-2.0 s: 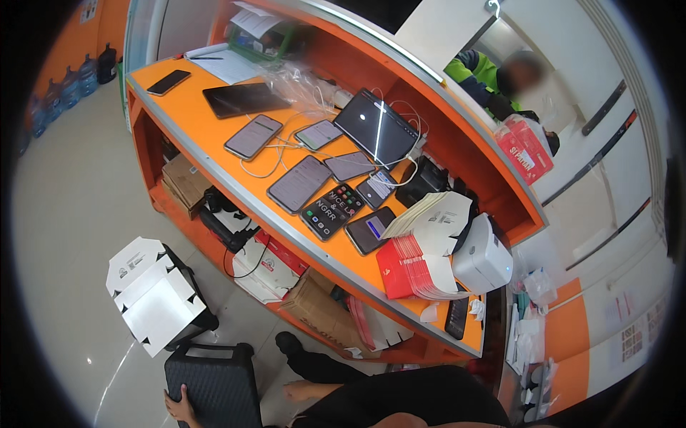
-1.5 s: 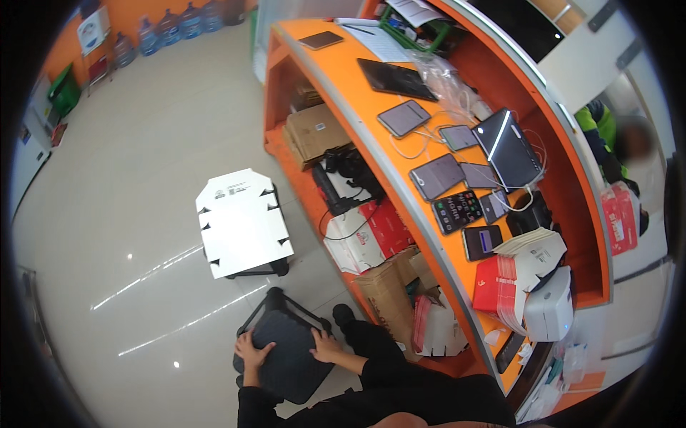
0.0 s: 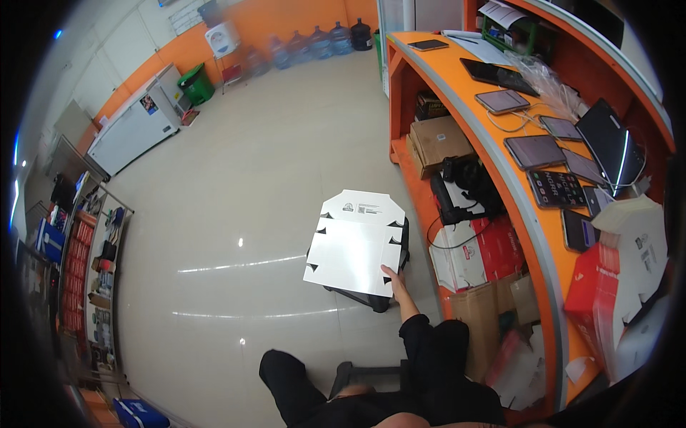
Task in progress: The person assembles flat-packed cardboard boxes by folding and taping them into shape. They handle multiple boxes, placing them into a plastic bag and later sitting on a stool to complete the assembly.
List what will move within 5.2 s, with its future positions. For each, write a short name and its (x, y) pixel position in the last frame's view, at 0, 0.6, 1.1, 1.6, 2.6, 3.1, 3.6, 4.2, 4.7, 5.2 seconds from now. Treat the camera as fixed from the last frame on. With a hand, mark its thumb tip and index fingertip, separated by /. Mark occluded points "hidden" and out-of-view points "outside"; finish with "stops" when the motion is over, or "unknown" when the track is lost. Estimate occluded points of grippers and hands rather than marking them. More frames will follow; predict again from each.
black plastic stool: (362, 296) (371, 380) (358, 386) stops
stack of flat white box blanks: (356, 244) (365, 315) (361, 318) (361, 305) (364, 315) (362, 317) (361, 319) (361, 329) (362, 333) (359, 328)
left hand: (362, 390)/(362, 379) (356, 357)/(359, 346) (357, 361)/(358, 356) (354, 352)/(357, 344) (364, 366)/(368, 345) (361, 338)/(364, 323) (360, 325)/(359, 306) (367, 344)/(364, 307) (364, 352)/(358, 314) (363, 343)/(361, 326)
right hand: (384, 266)/(389, 264) (400, 335)/(411, 324) (382, 359)/(378, 351) (383, 346)/(377, 340) (382, 366)/(375, 352) (370, 283)/(361, 253) (369, 280)/(365, 263) (363, 308)/(350, 291) (369, 304)/(359, 296) (365, 289)/(363, 282)

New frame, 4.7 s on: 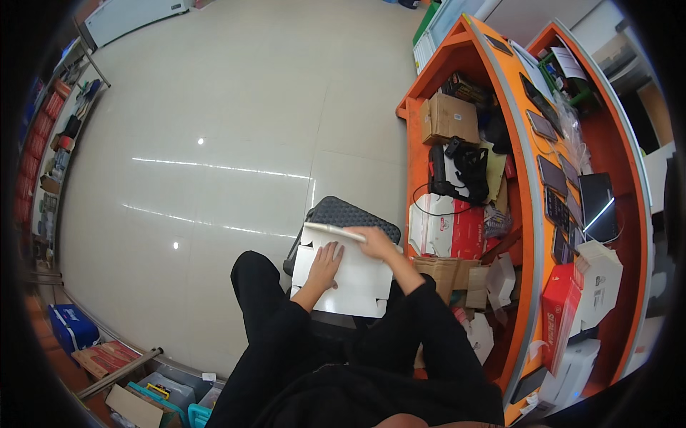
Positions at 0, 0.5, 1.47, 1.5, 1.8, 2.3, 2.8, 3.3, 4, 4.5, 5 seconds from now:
stack of flat white box blanks: (345, 267) (342, 261) (348, 278) (346, 273) (343, 259) (343, 255) (346, 251) (349, 252) (354, 254) stops
left hand: (334, 288)/(340, 247) (335, 278)/(337, 260) (338, 290)/(340, 269) (338, 287)/(340, 264) (335, 283)/(332, 259) (316, 269)/(293, 253) (318, 268)/(303, 260) (315, 261)/(312, 262) (333, 270)/(323, 259) (320, 242)/(301, 234) (326, 243)/(316, 241)
right hand: (357, 240)/(349, 228) (356, 224)/(355, 216) (359, 284)/(349, 264) (361, 269)/(352, 253) (362, 219)/(367, 202) (362, 212)/(365, 194) (332, 271)/(337, 268) (327, 253)/(334, 269) (324, 252)/(328, 266) (320, 255)/(334, 254) (322, 262)/(333, 254)

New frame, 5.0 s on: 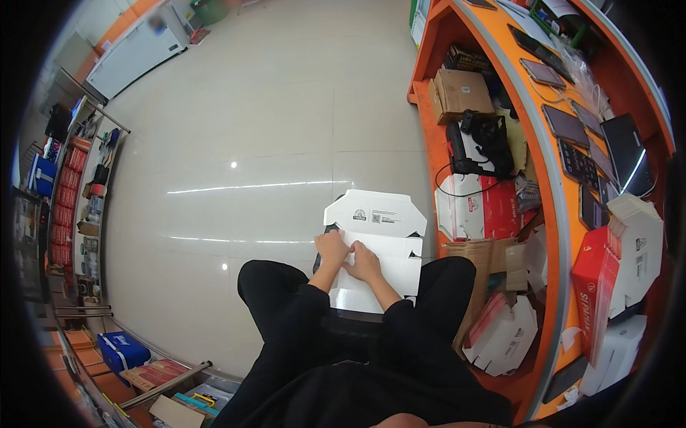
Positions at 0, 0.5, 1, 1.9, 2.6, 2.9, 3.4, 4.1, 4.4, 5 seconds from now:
stack of flat white box blanks: (376, 251) (375, 252) (371, 256) (378, 251) (376, 254) (377, 260) (371, 269) (403, 289) stops
red and white cardboard box: hidden hidden hidden hidden (378, 245) (383, 242) (387, 246) (428, 253) (441, 255) (429, 269)
left hand: (347, 241)/(337, 240) (343, 246)/(327, 235) (338, 298)/(327, 292) (346, 278)/(342, 287) (339, 298)/(333, 275) (338, 301)/(335, 279) (345, 309)/(344, 285) (386, 314)/(392, 294) (395, 321)/(401, 295) (376, 315)/(378, 282)
right hand: (343, 261)/(354, 251) (349, 258)/(354, 249) (347, 296)/(353, 287) (358, 263)/(359, 266) (340, 255)/(356, 257) (354, 252)/(356, 251) (364, 259)/(360, 256) (387, 267)/(382, 258) (392, 270)/(386, 263) (384, 276)/(378, 267)

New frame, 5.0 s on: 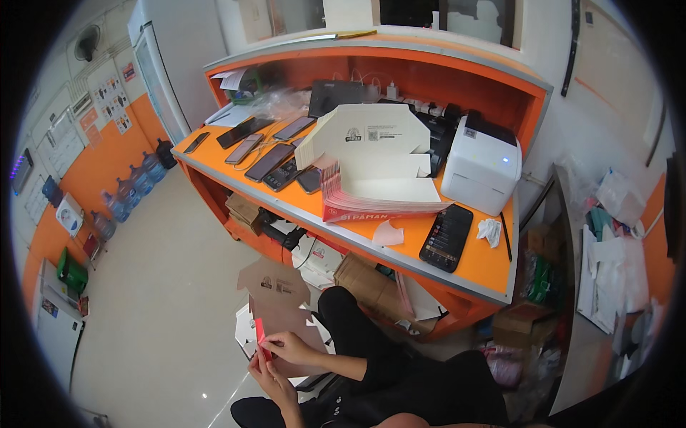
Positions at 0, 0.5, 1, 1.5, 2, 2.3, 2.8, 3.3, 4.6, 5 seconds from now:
stack of flat white box blanks: (250, 332) (250, 332) (250, 332) (250, 332) (250, 332) (281, 338) (277, 341) (263, 351) (174, 399) (174, 399)
red and white cardboard box: (283, 318) (268, 313) (257, 321) (260, 329) (269, 215) (401, 134) (368, 166) (347, 179) stops
red and white cardboard box: hidden hidden hidden hidden hidden (283, 337) (286, 335) (285, 335) (271, 329) (253, 338)
left hand: (268, 364)/(259, 350) (260, 369)/(246, 352) (265, 367)/(230, 350) (266, 359)/(225, 352) (278, 344)/(232, 327) (288, 361)/(256, 365) (294, 367)/(282, 361) (303, 376)/(285, 361) (271, 368)/(264, 362) (286, 373)/(256, 362)
right hand: (263, 345)/(260, 345) (264, 371)/(263, 372) (261, 344)/(257, 336) (256, 357)/(251, 344) (273, 243)/(270, 229) (356, 147)/(367, 147) (326, 180)/(345, 148) (283, 357)/(290, 347) (275, 361)/(273, 363) (274, 367)/(275, 372)

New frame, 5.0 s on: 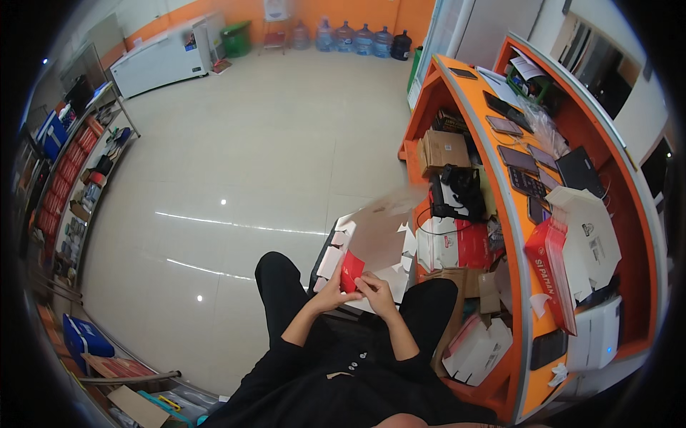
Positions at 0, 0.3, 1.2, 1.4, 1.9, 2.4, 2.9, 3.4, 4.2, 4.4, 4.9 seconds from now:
stack of flat white box blanks: (338, 251) (338, 251) (338, 251) (338, 251) (375, 260) (367, 257) (364, 245) (357, 244) stops
red and white cardboard box: (377, 244) (374, 266) (419, 252) (539, 239) (577, 258) (575, 252) stops
red and white cardboard box: hidden hidden hidden (369, 260) (372, 261) (373, 263) (375, 258) (399, 257) (394, 263) (391, 252) (404, 253)
left hand: (364, 293)/(351, 258) (351, 300)/(351, 265) (386, 311)/(366, 252) (366, 285)/(347, 247) (339, 285)/(322, 263) (342, 287)/(338, 268) (339, 289)/(330, 270) (361, 275)/(361, 256) (362, 284)/(364, 264) (366, 283)/(369, 262) (363, 282)/(359, 255)
right hand: (360, 278)/(351, 280) (402, 256)/(383, 255) (389, 269)/(398, 256) (523, 283)/(536, 275) (560, 222)/(576, 225) (413, 242)/(421, 241) (349, 259)/(347, 261) (366, 260)/(367, 256) (382, 258)/(381, 253) (375, 261)/(377, 252) (381, 270)/(379, 259)

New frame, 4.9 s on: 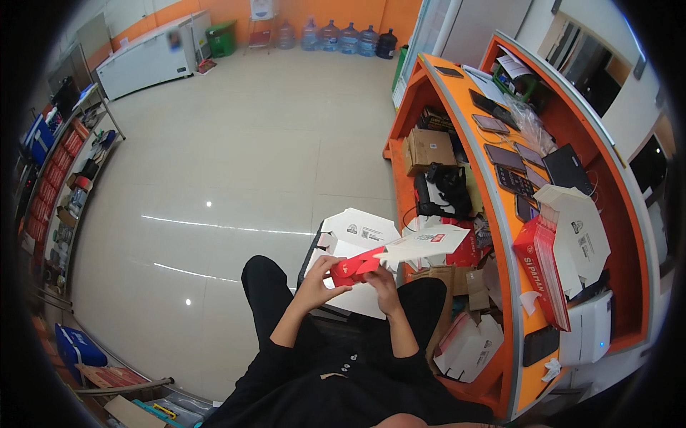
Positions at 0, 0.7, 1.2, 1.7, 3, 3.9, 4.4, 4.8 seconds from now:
stack of flat white box blanks: (352, 248) (352, 248) (352, 248) (356, 261) (359, 259) (342, 258) stops
red and white cardboard box: (391, 255) (387, 251) (418, 255) (593, 257) hidden (564, 253) stops
red and white cardboard box: hidden hidden hidden (356, 261) (367, 258) (377, 261) (387, 255) (404, 257)
left hand: (350, 285)/(346, 257) (351, 285)/(344, 248) (376, 300)/(356, 257) (326, 293)/(306, 266) (337, 294)/(341, 279) (361, 290)/(358, 265) (365, 308)/(371, 278) (373, 297)/(370, 265)
right hand: (369, 272)/(366, 261) (387, 267)/(393, 262) (390, 273)/(402, 256) (571, 235)/(579, 232) (343, 269)/(350, 266) (364, 269)/(361, 263) (376, 271)/(376, 258) (373, 276)/(373, 268)

